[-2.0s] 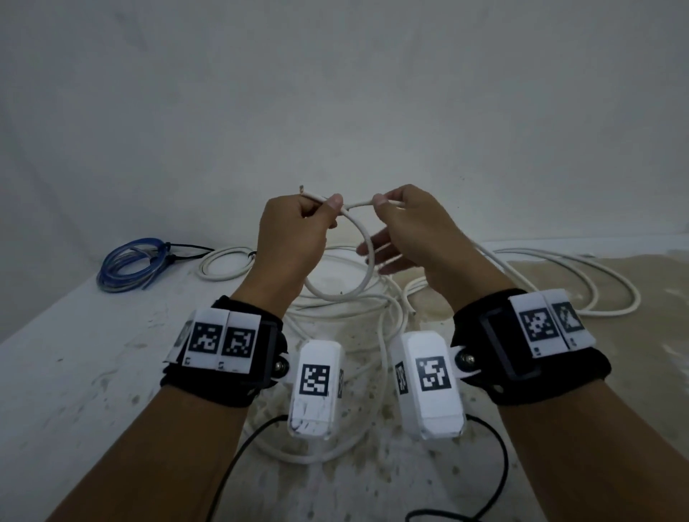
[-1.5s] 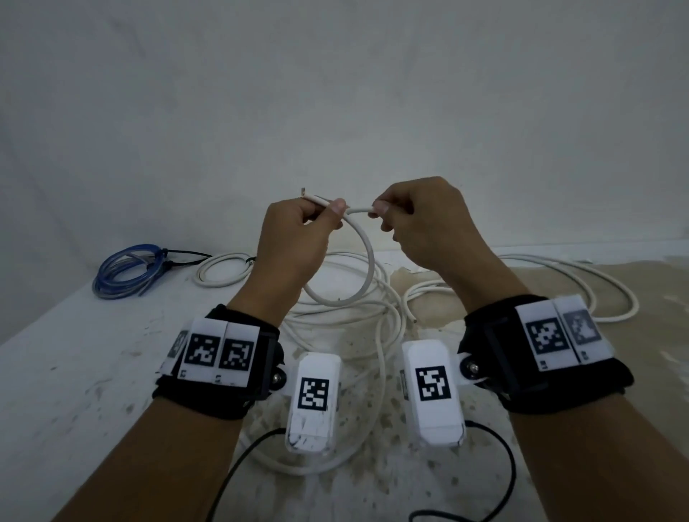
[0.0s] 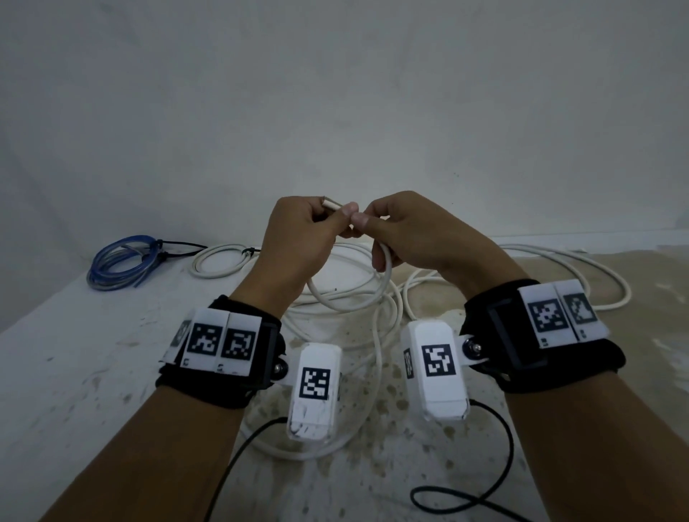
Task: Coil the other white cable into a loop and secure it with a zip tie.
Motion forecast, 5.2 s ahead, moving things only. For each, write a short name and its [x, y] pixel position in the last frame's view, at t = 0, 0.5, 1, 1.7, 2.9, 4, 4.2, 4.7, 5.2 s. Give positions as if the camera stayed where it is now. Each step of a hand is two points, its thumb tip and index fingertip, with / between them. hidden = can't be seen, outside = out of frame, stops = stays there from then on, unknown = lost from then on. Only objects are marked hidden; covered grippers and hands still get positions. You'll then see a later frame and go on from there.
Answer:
short white cable: [350, 274] [357, 268] [357, 269] [450, 85] [347, 191] [313, 178] [330, 187] [327, 176] [316, 160]
left hand: [350, 201]/[355, 221] [346, 189]/[360, 210] [346, 189]/[360, 209] [456, 188]/[506, 240] [302, 135]/[328, 143] [285, 98]/[315, 103] [345, 71]/[343, 113] [326, 59]/[301, 108] [303, 24]/[288, 88]
right hand: [352, 209]/[355, 237] [355, 201]/[358, 237] [354, 203]/[365, 235] [525, 12]/[495, 59] [391, 166]/[387, 164] [345, 103]/[350, 152] [358, 106]/[363, 159] [361, 88]/[367, 146] [335, 73]/[356, 128]

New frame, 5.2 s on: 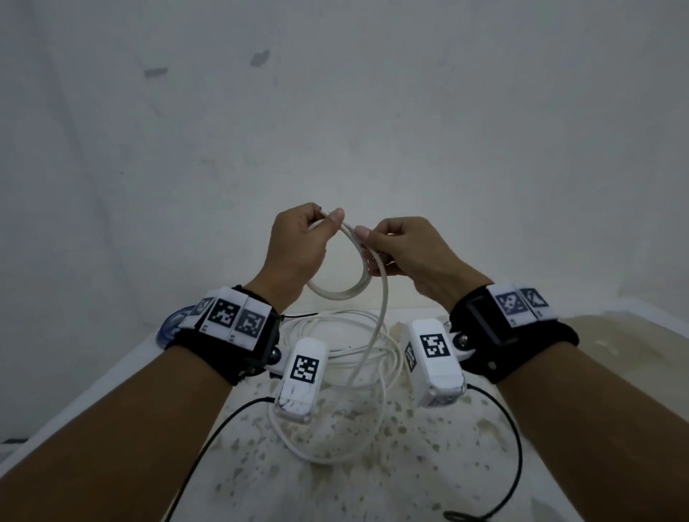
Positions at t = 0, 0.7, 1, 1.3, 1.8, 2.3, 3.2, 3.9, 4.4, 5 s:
short white cable: [344, 267] [347, 277] [365, 244] [348, 259] [348, 260] [330, 283] [330, 299] [332, 320] [344, 332] [344, 330]
left hand: [340, 206]/[330, 230] [345, 233]/[334, 231] [351, 288]/[360, 323] [301, 260]/[316, 262] [316, 241]/[329, 244] [313, 245]/[326, 249] [310, 267]/[335, 258] [330, 270]/[335, 282] [336, 286]/[337, 297] [334, 284]/[338, 294]
right hand: [355, 228]/[366, 250] [366, 245]/[360, 257] [399, 232]/[388, 239] [384, 250]/[373, 258] [381, 252]/[370, 261] [361, 268]/[354, 281] [360, 283]/[353, 296] [361, 273]/[336, 307] [362, 289]/[351, 316] [364, 293]/[353, 310]

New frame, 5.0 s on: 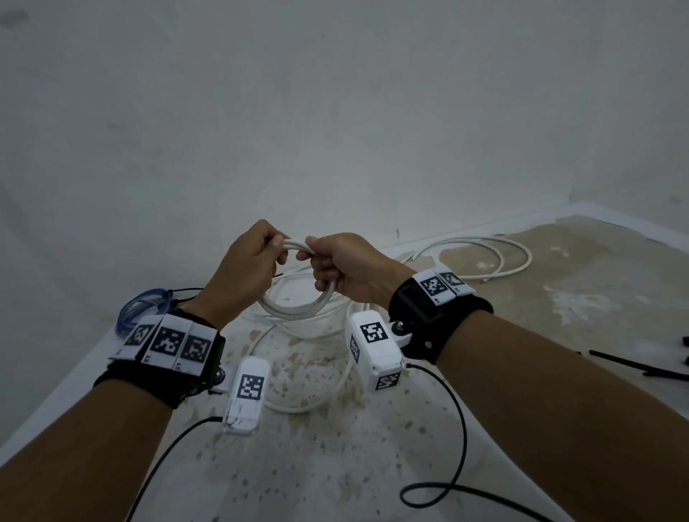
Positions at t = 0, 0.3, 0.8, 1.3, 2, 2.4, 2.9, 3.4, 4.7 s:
short white cable: [297, 282] [302, 289] [313, 302] [386, 301] [422, 334] [402, 335] [323, 339] [316, 326] [322, 276]
black zip tie: hidden hidden hidden outside [502, 347] [459, 313] [313, 318] [298, 311] [304, 252]
left hand: [277, 236]/[285, 246] [282, 239]/[288, 251] [301, 249]/[298, 267] [375, 250]/[375, 268] [413, 282]/[412, 306] [389, 287]/[390, 310] [306, 298]/[308, 315] [305, 281]/[303, 306] [301, 232]/[306, 255]
right hand: [311, 241]/[302, 260] [307, 234]/[301, 266] [312, 250]/[316, 278] [388, 250]/[387, 282] [485, 325]/[493, 327] [461, 276]/[466, 282] [313, 285]/[326, 294] [299, 269]/[309, 277] [320, 222]/[314, 221]

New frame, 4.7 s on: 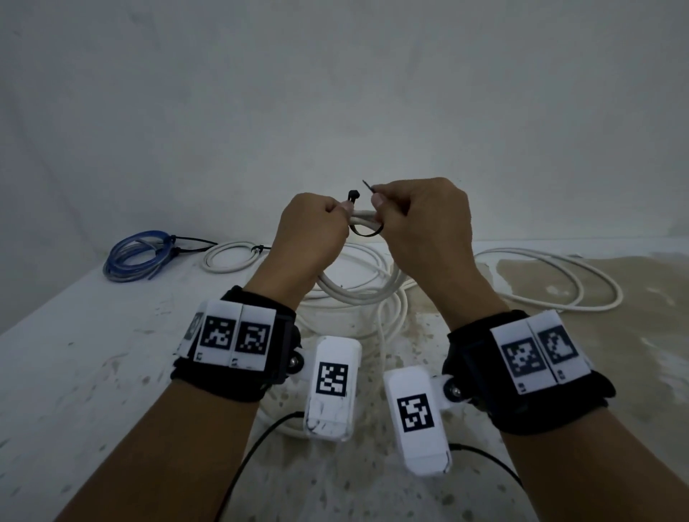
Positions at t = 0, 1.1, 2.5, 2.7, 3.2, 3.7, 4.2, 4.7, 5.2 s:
short white cable: [361, 262] [358, 277] [390, 281] [392, 285] [397, 286] [405, 281] [408, 283] [401, 283] [405, 288]
black zip tie: [365, 226] [373, 240] [424, 232] [424, 233] [420, 230] [430, 211] [434, 220] [424, 208] [424, 205]
left hand: [346, 198]/[346, 230] [360, 214]/[355, 246] [401, 215]/[400, 247] [402, 220]/[397, 252] [404, 220]/[383, 254] [403, 208]/[393, 240] [412, 218]/[404, 252] [395, 214]/[402, 221] [400, 222]/[417, 243]
right hand: [378, 190]/[368, 187] [387, 210]/[376, 215] [402, 188]/[407, 203] [409, 180]/[409, 207] [421, 177]/[418, 211] [412, 186]/[417, 210] [418, 209]/[417, 225] [400, 205]/[413, 215] [406, 196]/[421, 207]

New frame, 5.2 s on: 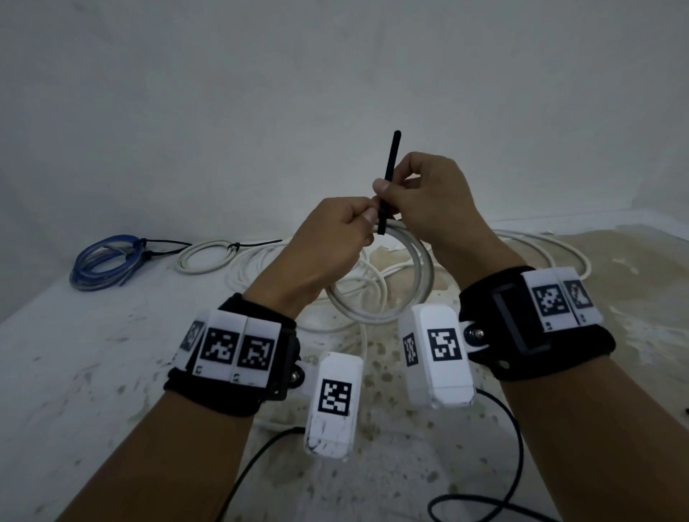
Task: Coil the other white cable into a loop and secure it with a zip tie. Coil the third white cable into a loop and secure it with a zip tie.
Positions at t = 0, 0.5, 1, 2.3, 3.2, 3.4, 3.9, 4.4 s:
short white cable: [380, 273] [382, 277] [377, 287] [283, 217] [186, 239] [195, 249] [202, 252] [204, 252]
black zip tie: [388, 185] [393, 181] [389, 191] [301, 160] [209, 212] [214, 229] [232, 235] [251, 242]
left hand: [371, 207]/[389, 228] [391, 206]/[397, 242] [392, 220]/[403, 238] [216, 142]/[255, 181] [130, 275]/[136, 292] [154, 292]/[144, 311] [154, 295]/[150, 304] [174, 305]/[171, 318]
right hand: [376, 182]/[391, 191] [379, 186]/[394, 197] [376, 196]/[392, 205] [309, 115]/[287, 175] [204, 226]/[202, 232] [209, 243]/[206, 240] [214, 236]/[225, 239] [399, 264]/[423, 268]

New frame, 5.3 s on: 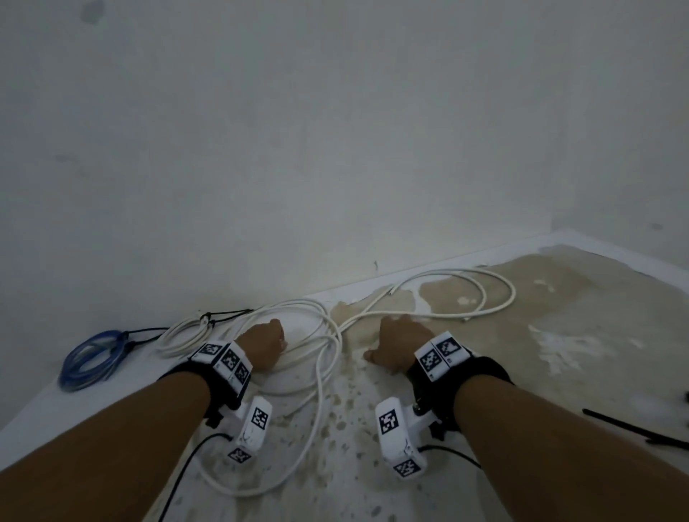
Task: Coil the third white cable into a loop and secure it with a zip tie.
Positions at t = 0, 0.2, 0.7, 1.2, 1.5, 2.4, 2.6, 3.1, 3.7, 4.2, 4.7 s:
long white cable: [301, 361] [293, 369] [286, 323] [246, 380] [206, 402] [277, 368] [279, 373] [275, 371] [236, 380] [304, 367] [303, 380]
left hand: [284, 344]/[276, 343] [292, 354]/[273, 364] [256, 276]/[259, 285] [199, 167]/[215, 167] [153, 93]/[183, 100] [197, 279]/[215, 284] [210, 341]/[205, 354] [177, 332]/[173, 335] outside [246, 350]/[247, 361] [214, 321]/[211, 332]
right hand: [363, 347]/[390, 321] [363, 349]/[389, 323] [363, 350]/[389, 326] [363, 350]/[386, 349] [299, 297]/[333, 273] [396, 204]/[401, 208] [385, 285]/[394, 294] [359, 308]/[368, 289] [331, 292]/[356, 317] [333, 276]/[349, 296] [365, 347]/[358, 345]

